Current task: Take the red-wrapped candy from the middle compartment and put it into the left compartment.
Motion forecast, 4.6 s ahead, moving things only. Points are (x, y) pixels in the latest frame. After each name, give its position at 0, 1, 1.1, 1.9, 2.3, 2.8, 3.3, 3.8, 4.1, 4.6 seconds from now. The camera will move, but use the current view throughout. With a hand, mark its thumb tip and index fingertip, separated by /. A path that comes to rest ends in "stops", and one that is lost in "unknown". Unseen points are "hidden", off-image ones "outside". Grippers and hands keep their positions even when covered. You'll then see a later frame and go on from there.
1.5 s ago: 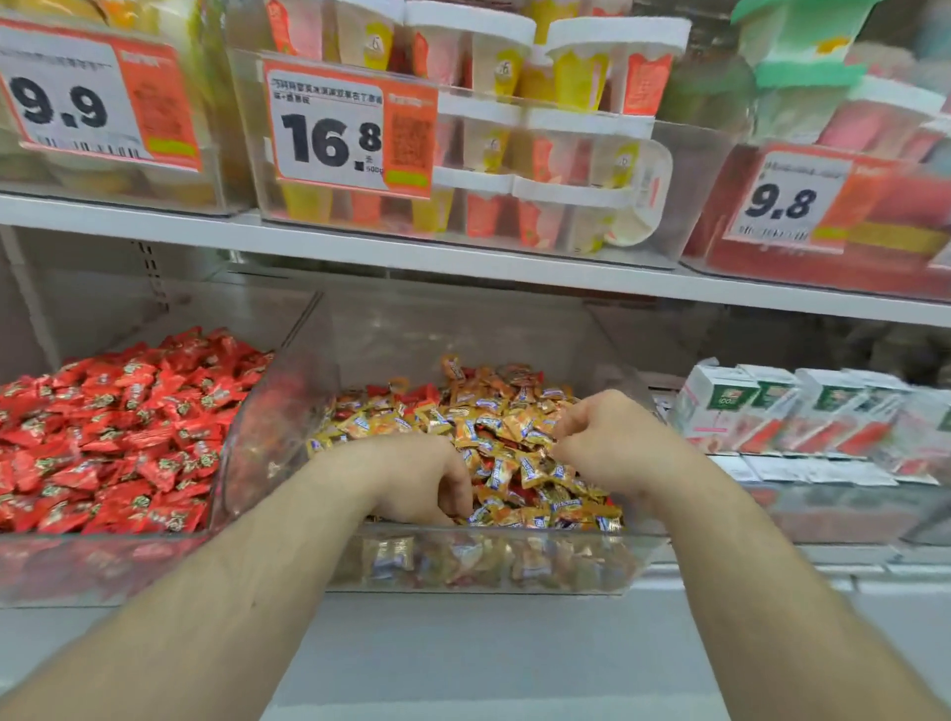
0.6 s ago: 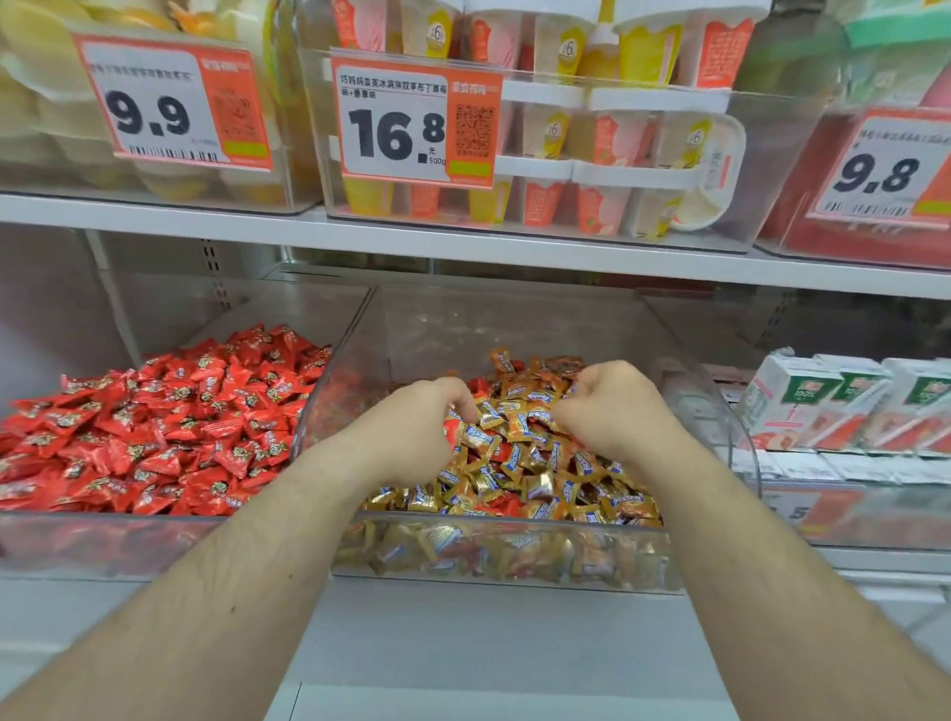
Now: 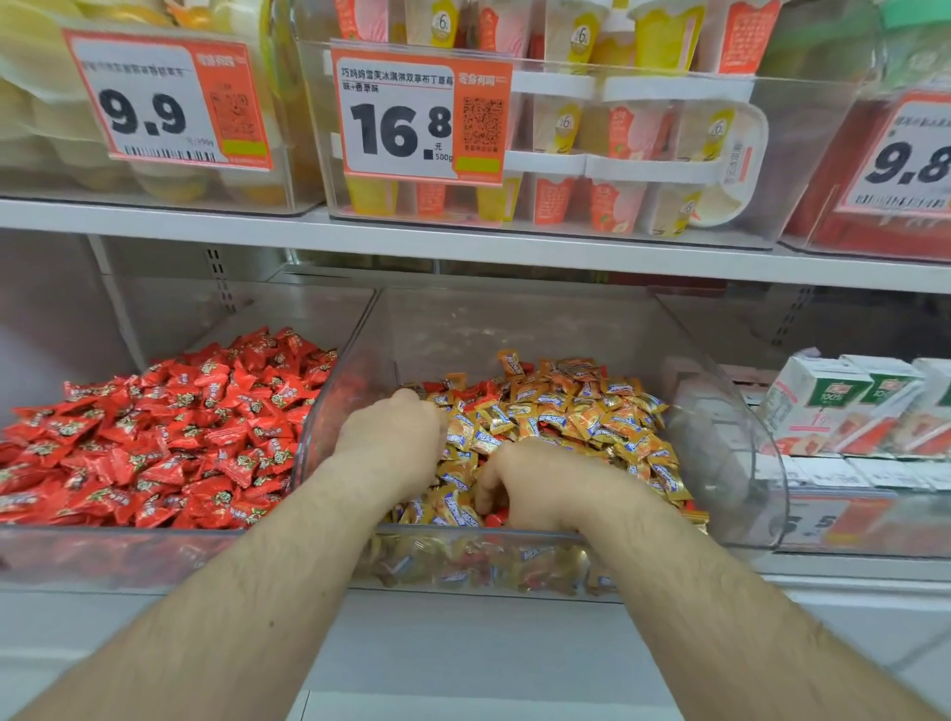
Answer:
bunch of red-wrapped candies: hidden (481, 492) (472, 464) (497, 441) (509, 431) (233, 377) (173, 392) hidden hidden hidden
bunch of red-wrapped candies: hidden hidden hidden (606, 409) (602, 401) (384, 381) hidden hidden hidden hidden
left hand: (405, 452)/(434, 453) (480, 509)/(464, 496) (483, 478)/(452, 472) (476, 514)/(486, 520) (525, 449)/(482, 453) (230, 336)/(229, 355) (165, 425)/(175, 365) (427, 416)/(458, 385) (446, 470)/(525, 452) (395, 471)/(429, 456)
right hand: (513, 511)/(481, 512) (556, 512)/(509, 507) (568, 501)/(533, 504) (595, 354)/(584, 392) (608, 357)/(574, 360) (369, 332)/(334, 351) (237, 314)/(256, 336) (482, 324)/(460, 357) (567, 438)/(522, 441) (518, 514)/(468, 445)

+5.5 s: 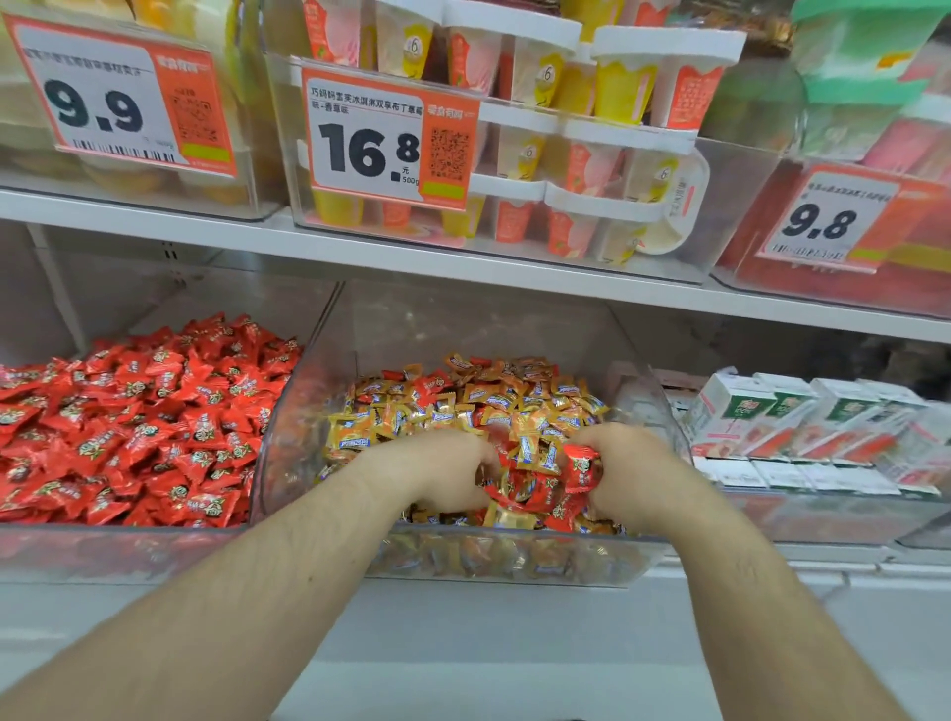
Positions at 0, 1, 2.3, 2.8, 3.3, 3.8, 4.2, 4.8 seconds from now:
bunch of red-wrapped candies: (580, 468) (579, 443) (460, 421) (196, 341) hidden hidden hidden hidden
bunch of red-wrapped candies: hidden hidden (360, 367) (154, 365) hidden hidden hidden hidden
left hand: (487, 494)/(498, 469) (498, 485)/(477, 498) (360, 359)/(387, 370) (156, 390)/(148, 346) (199, 396)/(236, 320) (242, 400)/(229, 350) (246, 398)/(230, 341) (246, 342)/(249, 297)
right hand: (603, 490)/(554, 463) (577, 458)/(587, 456) (437, 401)/(426, 383) (145, 322)/(146, 322) (269, 328)/(255, 337) (224, 390)/(223, 388) (264, 410)/(240, 391) (289, 386)/(287, 381)

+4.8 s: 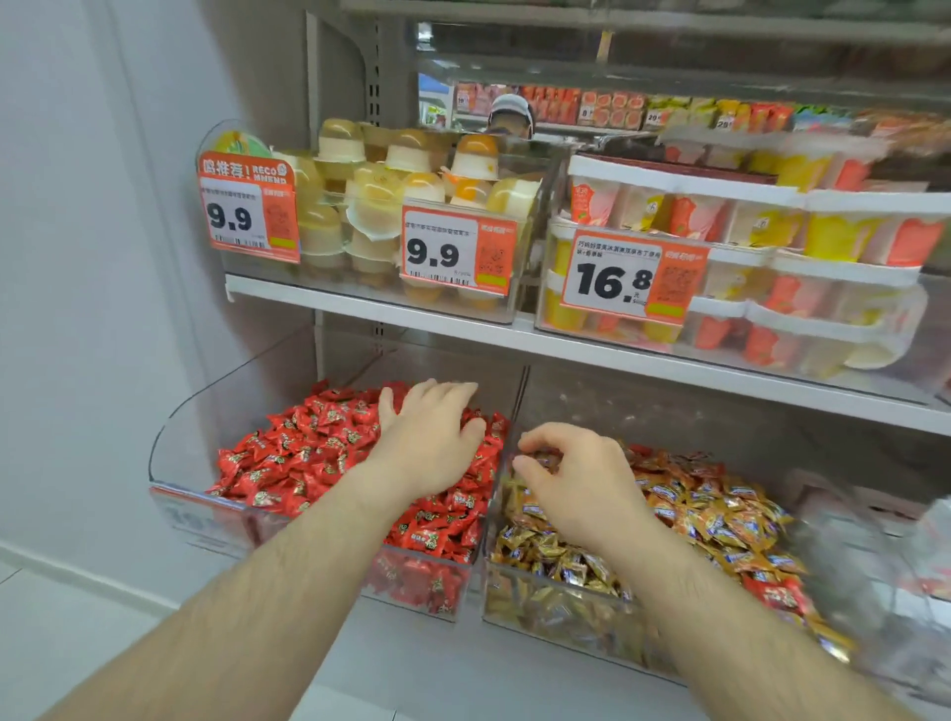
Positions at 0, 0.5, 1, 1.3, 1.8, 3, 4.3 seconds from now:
left hand: (477, 411)/(476, 376) (638, 538)/(665, 534) (636, 583)/(640, 562) (606, 551)/(629, 543) (592, 511)/(598, 530) (660, 577)/(654, 569) (640, 525)/(627, 516)
right hand: (515, 452)/(511, 448) (755, 512)/(751, 512) (778, 596)/(729, 560) (749, 563)/(703, 544) (688, 577)/(667, 572) (744, 514)/(759, 529) (653, 523)/(686, 547)

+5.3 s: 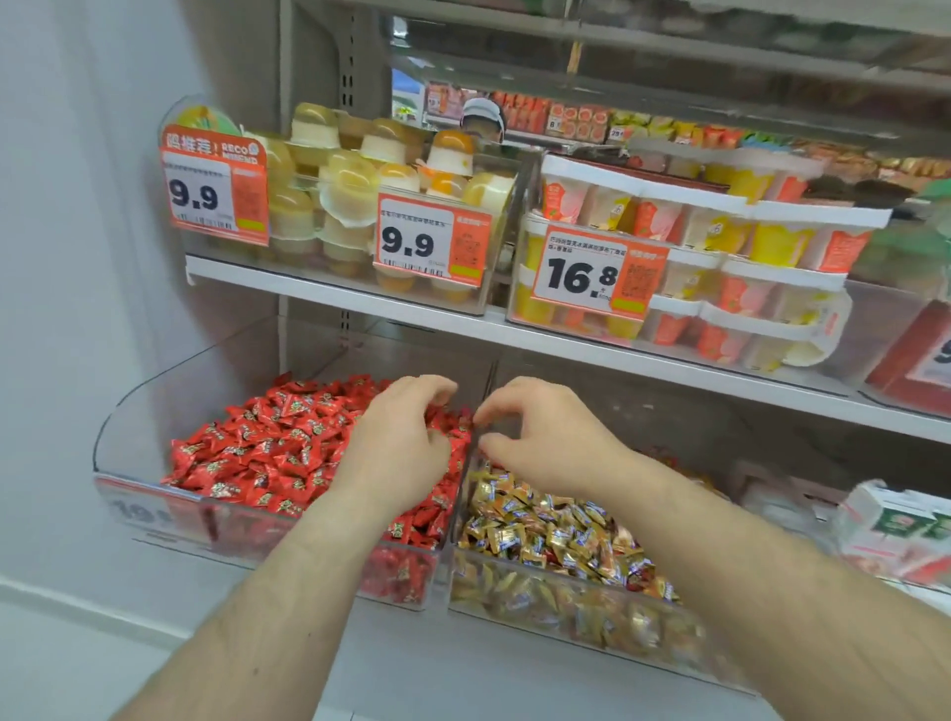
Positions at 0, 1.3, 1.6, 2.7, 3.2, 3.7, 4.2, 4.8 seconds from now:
bunch of red-wrapped candies: hidden hidden hidden (698, 523) (697, 534) (694, 531) (690, 529) (543, 451)
left hand: (428, 435)/(454, 385) (531, 524)/(572, 514) (522, 505)/(565, 493) (574, 550)/(598, 557) (564, 518)/(562, 510) (580, 558)/(584, 535) (584, 550)/(579, 529) (427, 419)/(420, 413)
right hand: (482, 434)/(469, 427) (616, 569)/(593, 526) (651, 595)/(590, 544) (664, 553)/(669, 544) (674, 542)/(679, 551) (612, 584)/(607, 572) (663, 501)/(662, 507) (516, 452)/(523, 433)

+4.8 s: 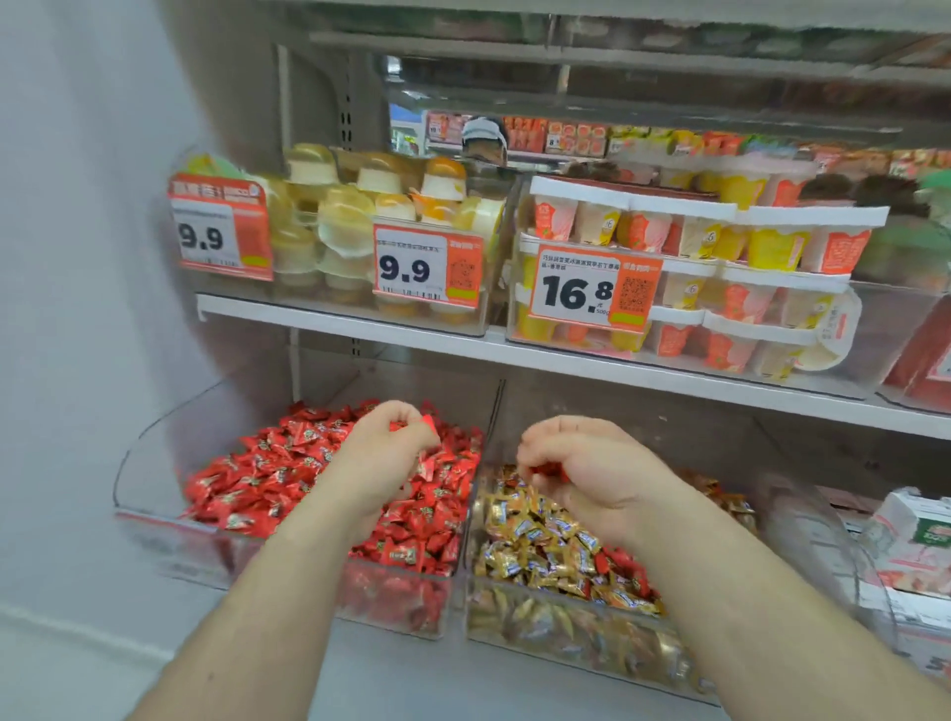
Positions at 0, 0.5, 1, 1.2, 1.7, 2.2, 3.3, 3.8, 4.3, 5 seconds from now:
bunch of red-wrapped candies: (547, 470) (410, 467) hidden hidden hidden hidden hidden hidden hidden hidden
bunch of red-wrapped candies: (428, 428) (389, 468) hidden hidden hidden hidden hidden hidden hidden hidden
bunch of red-wrapped candies: hidden hidden hidden hidden hidden hidden (750, 545) hidden hidden (689, 533)
left hand: (431, 441)/(423, 436) (402, 506)/(396, 414) (580, 487)/(612, 436) (611, 539)/(624, 480) (602, 553)/(618, 516) (552, 534)/(584, 499) (585, 559)/(600, 574) (604, 555)/(590, 554) (661, 645)/(624, 607) (650, 502)/(610, 505)
right hand: (520, 471)/(525, 452) (426, 471)/(398, 461) (597, 491)/(576, 493) (706, 535)/(701, 533) (647, 532)/(649, 519) (590, 518)/(614, 566) (757, 559)/(726, 566) (680, 635)/(721, 630) (655, 599)/(655, 610) (683, 520)/(704, 564)

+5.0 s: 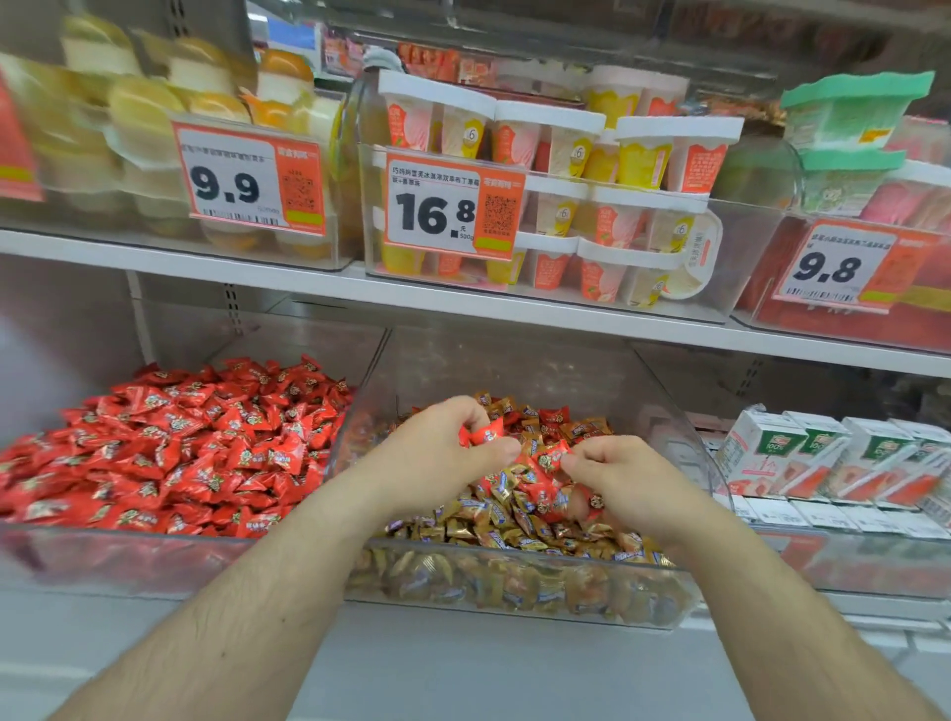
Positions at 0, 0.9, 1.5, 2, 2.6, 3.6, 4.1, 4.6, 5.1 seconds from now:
bunch of red-wrapped candies: hidden hidden hidden hidden (550, 525) (580, 493) (596, 476) (559, 449) (276, 375)
bunch of red-wrapped candies: hidden hidden hidden hidden (466, 464) hidden hidden (462, 427) (231, 387)
left hand: (521, 439)/(483, 447) (224, 460)/(243, 369) (475, 466)/(499, 442) (473, 502)/(505, 466) (449, 473)/(487, 472) (461, 435)/(479, 441) (470, 467)/(473, 474) (465, 401)/(463, 427) (236, 409)/(233, 383)
right hand: (560, 455)/(576, 495) (268, 426)/(261, 387) (569, 442)/(557, 456) (539, 514)/(505, 482) (548, 546)/(548, 528) (540, 476)/(548, 466) (584, 468)/(589, 465) (517, 412)/(510, 427) (230, 348)/(241, 353)

